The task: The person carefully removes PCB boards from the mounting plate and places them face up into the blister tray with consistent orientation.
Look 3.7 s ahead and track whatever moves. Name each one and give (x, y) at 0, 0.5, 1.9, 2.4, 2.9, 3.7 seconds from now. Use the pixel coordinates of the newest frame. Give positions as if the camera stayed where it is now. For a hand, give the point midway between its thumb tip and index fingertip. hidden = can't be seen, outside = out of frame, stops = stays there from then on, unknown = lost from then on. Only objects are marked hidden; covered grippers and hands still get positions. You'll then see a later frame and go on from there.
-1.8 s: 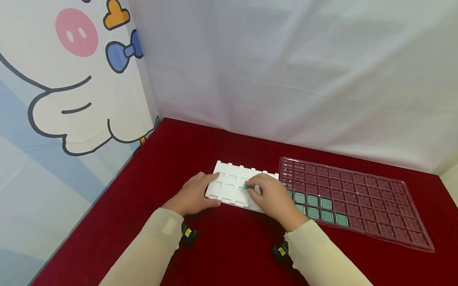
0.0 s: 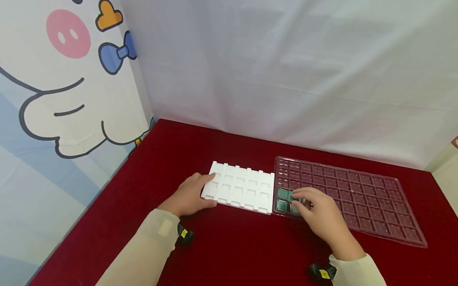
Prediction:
small green PCB board: (291, 195) (300, 197) (334, 192) (332, 197) (333, 202) (333, 204)
right hand: (285, 196) (294, 197) (328, 191) (325, 196) (325, 201) (324, 202)

